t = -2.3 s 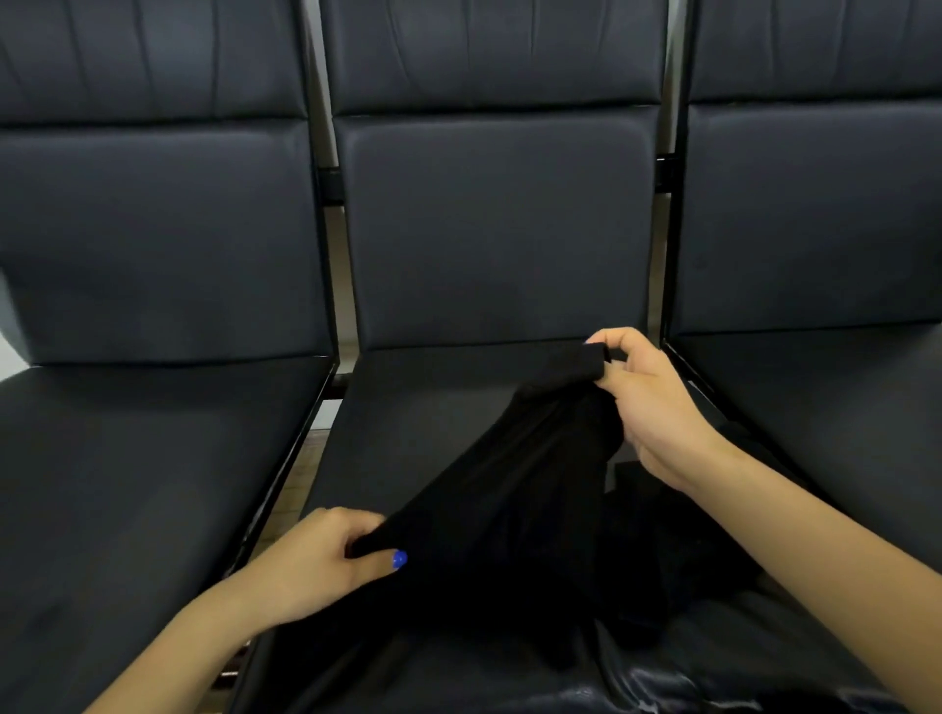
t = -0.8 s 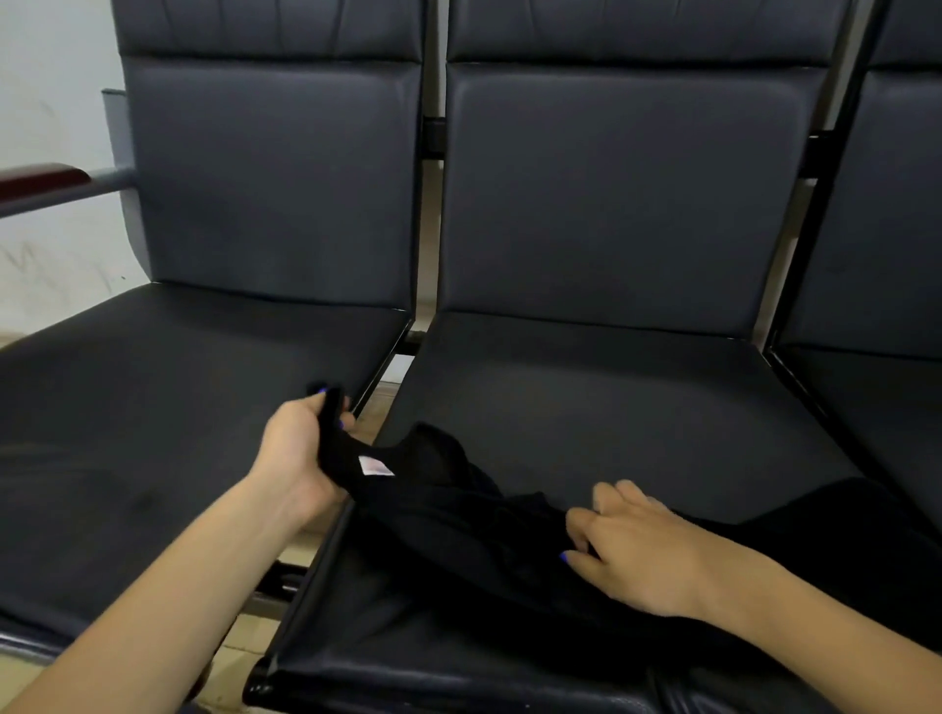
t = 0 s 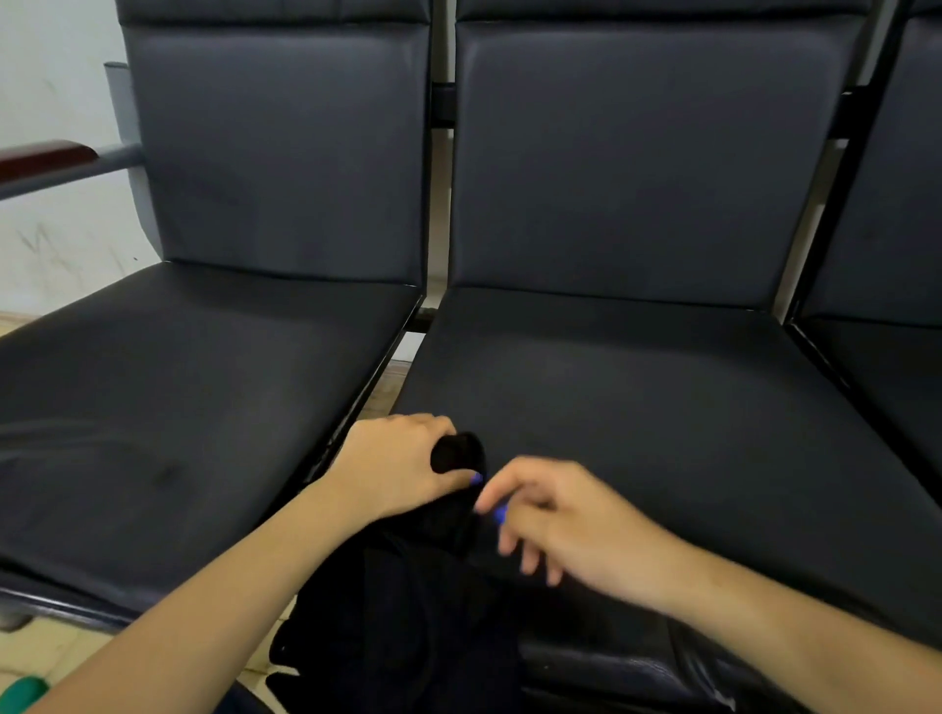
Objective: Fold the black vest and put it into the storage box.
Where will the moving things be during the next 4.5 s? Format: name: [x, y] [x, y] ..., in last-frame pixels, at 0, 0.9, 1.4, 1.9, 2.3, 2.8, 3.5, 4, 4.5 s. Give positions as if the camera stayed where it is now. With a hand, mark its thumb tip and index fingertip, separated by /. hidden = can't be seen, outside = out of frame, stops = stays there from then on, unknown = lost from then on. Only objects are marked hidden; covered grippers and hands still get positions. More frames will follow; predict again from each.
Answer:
black vest: [405, 596] [454, 576] [524, 569] outside hidden hidden [612, 387] [587, 429] [614, 520]
left hand: [488, 465]/[454, 429] [539, 451]/[541, 442] [446, 367]/[481, 371] [356, 235]/[481, 277] unknown
right hand: [510, 517]/[479, 515] [541, 475]/[521, 443] [636, 454]/[642, 452] outside unknown

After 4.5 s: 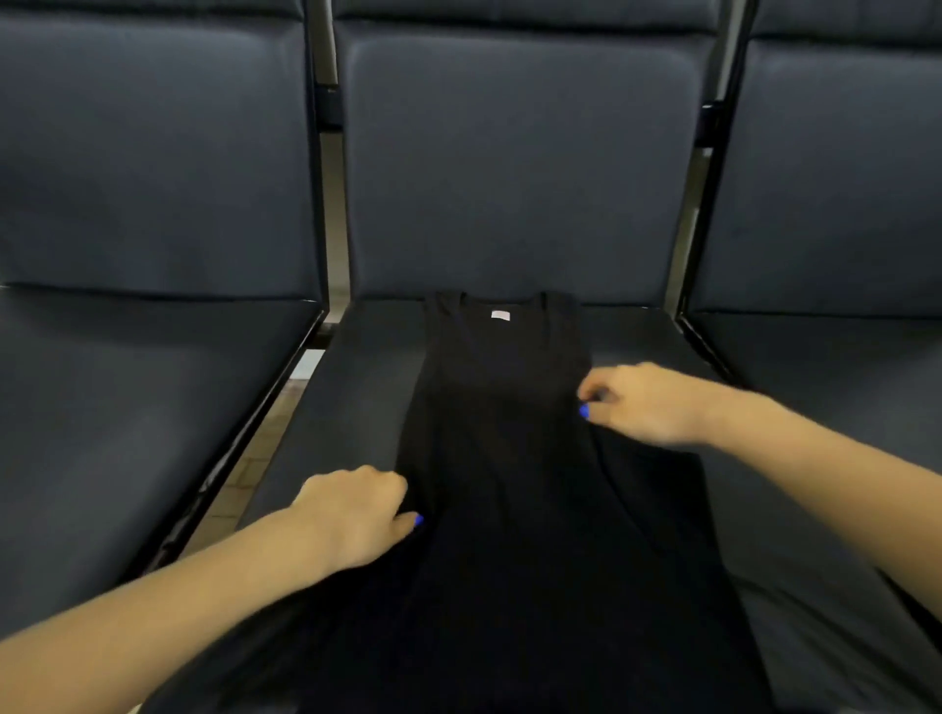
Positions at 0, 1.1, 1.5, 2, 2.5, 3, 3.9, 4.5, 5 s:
black vest: [530, 530] [522, 544] [561, 568] [596, 581] [561, 575] [559, 590] [548, 576] [514, 521] [515, 449]
left hand: [424, 501]/[385, 506] [312, 471]/[292, 401] [384, 601]/[295, 639] [342, 584]/[312, 575] [326, 614]/[347, 485] [315, 547]/[284, 575] [427, 538]/[415, 505] [419, 454]/[397, 403] [447, 313]/[441, 290]
right hand: [579, 407]/[582, 402] [709, 462]/[737, 474] [750, 477]/[779, 486] [793, 459]/[814, 457] [748, 478]/[737, 448] [756, 490]/[720, 454] [685, 503]/[708, 441] [587, 473]/[609, 427] [589, 317]/[599, 309]

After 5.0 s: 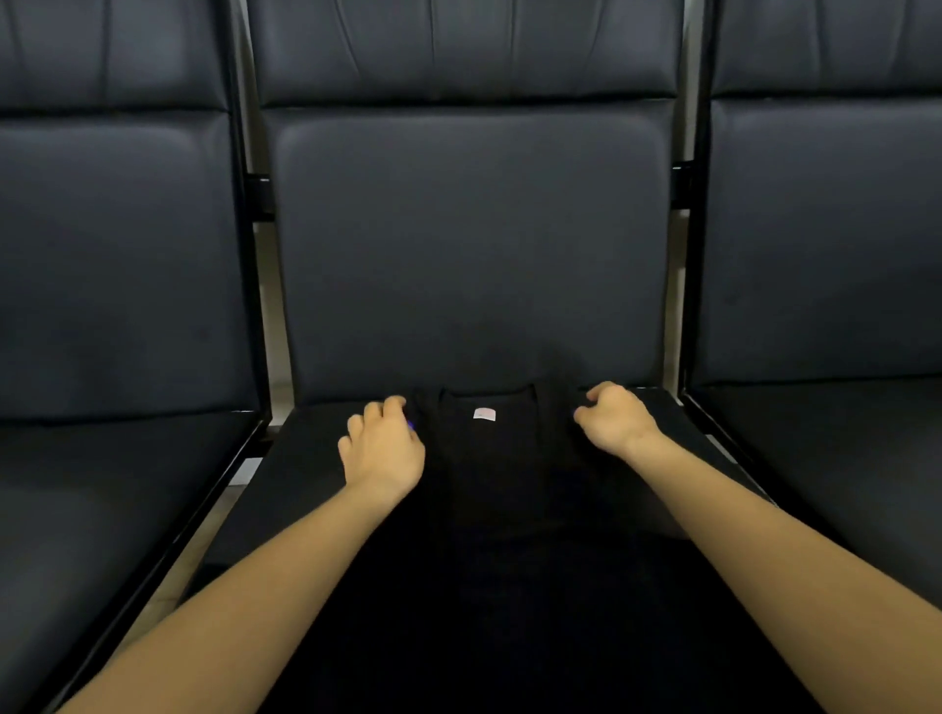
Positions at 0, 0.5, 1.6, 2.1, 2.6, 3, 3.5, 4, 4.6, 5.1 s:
black vest: [500, 589] [487, 556] hidden hidden outside outside outside outside [499, 639] outside
left hand: [403, 419]/[397, 389] [429, 399]/[422, 396] unknown
right hand: [576, 409]/[587, 395] [544, 378]/[553, 373] unknown

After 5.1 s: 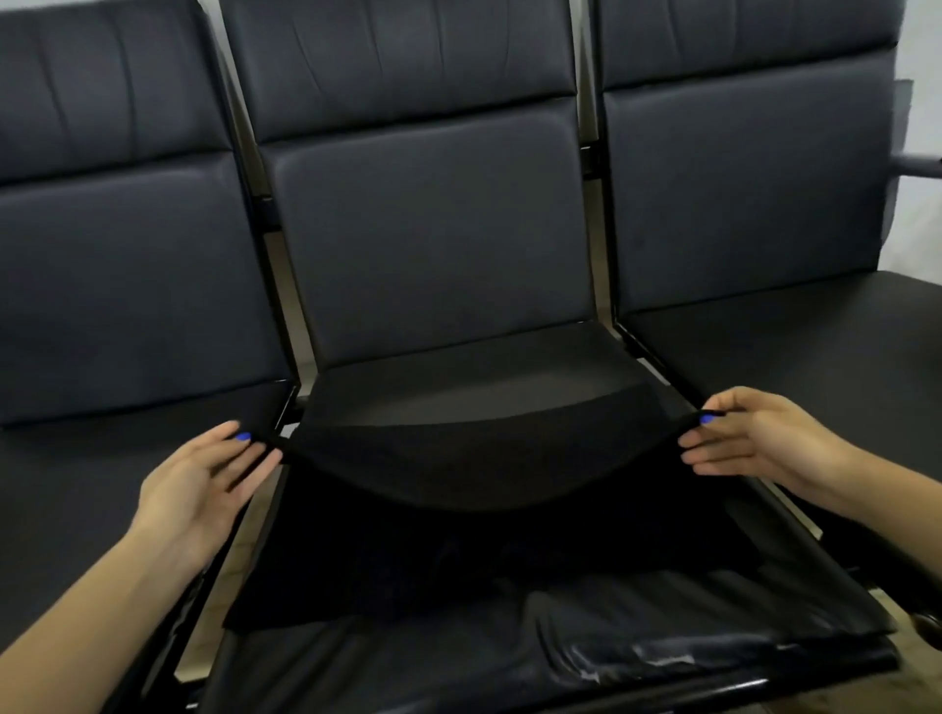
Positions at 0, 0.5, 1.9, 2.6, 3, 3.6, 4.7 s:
black vest: [486, 508] [486, 513] [500, 523] [524, 515] [558, 530] [439, 576] [427, 551]
left hand: [246, 447]/[246, 424] [231, 510]/[231, 492] [203, 563]/[202, 577] [494, 580]/[503, 540] [481, 514]/[495, 484] [351, 460]/[403, 481] [327, 504]/[312, 519]
right hand: [700, 426]/[697, 418] [752, 504]/[717, 462] [794, 509]/[779, 523] [744, 445]/[759, 455] [721, 413]/[726, 414] [373, 499]/[362, 497] [340, 711]/[295, 631]

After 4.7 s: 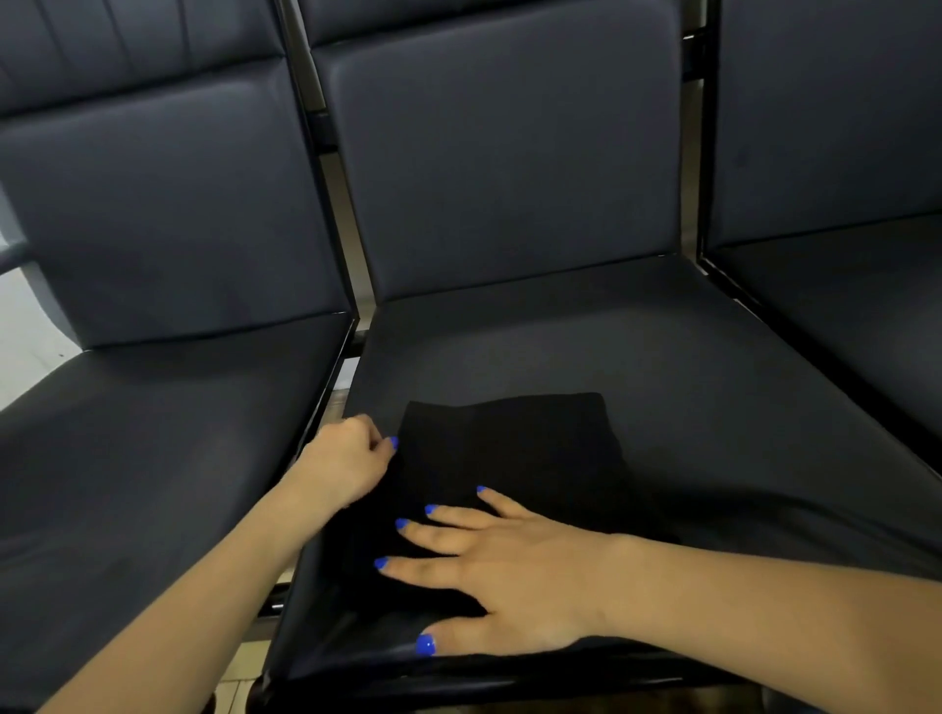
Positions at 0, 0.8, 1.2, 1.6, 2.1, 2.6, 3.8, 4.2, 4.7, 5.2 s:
black vest: [500, 486] [554, 430] outside outside outside outside outside outside outside hidden
black vest: hidden hidden hidden hidden hidden hidden hidden hidden [848, 665] outside
left hand: [394, 433]/[380, 447] [548, 282]/[543, 297] outside outside outside outside outside outside outside unknown
right hand: [420, 630]/[372, 551] [902, 400]/[733, 519] outside unknown

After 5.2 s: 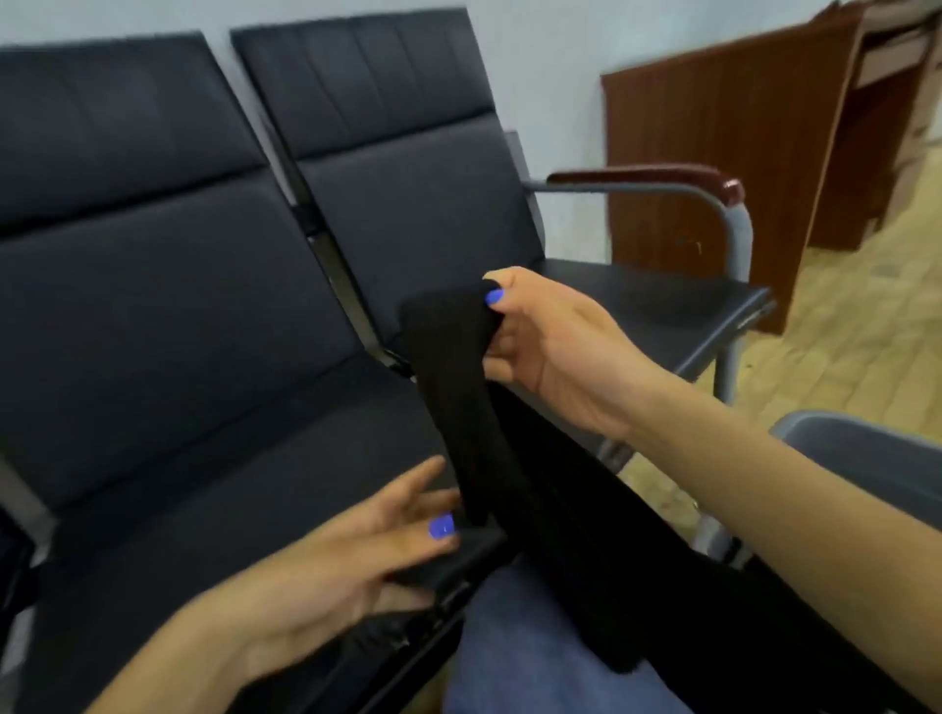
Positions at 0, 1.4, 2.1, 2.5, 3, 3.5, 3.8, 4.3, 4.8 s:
black vest: [574, 515] [252, 548] [228, 611] [242, 662] [285, 635] [319, 649] [332, 650] [341, 637] [364, 608]
left hand: [469, 574]/[467, 455] [230, 628]/[234, 601] outside [208, 662]/[207, 694] [172, 693]/outside outside [221, 653]/[200, 623] outside [259, 578]/[225, 539]
right hand: [480, 306]/[477, 301] [335, 538]/[329, 544] [345, 603]/[312, 630] [227, 631]/[209, 625] [292, 510]/[299, 519] [396, 451]/[387, 450] [342, 518]/[314, 512] [340, 496]/[329, 513] [333, 455]/[319, 486]

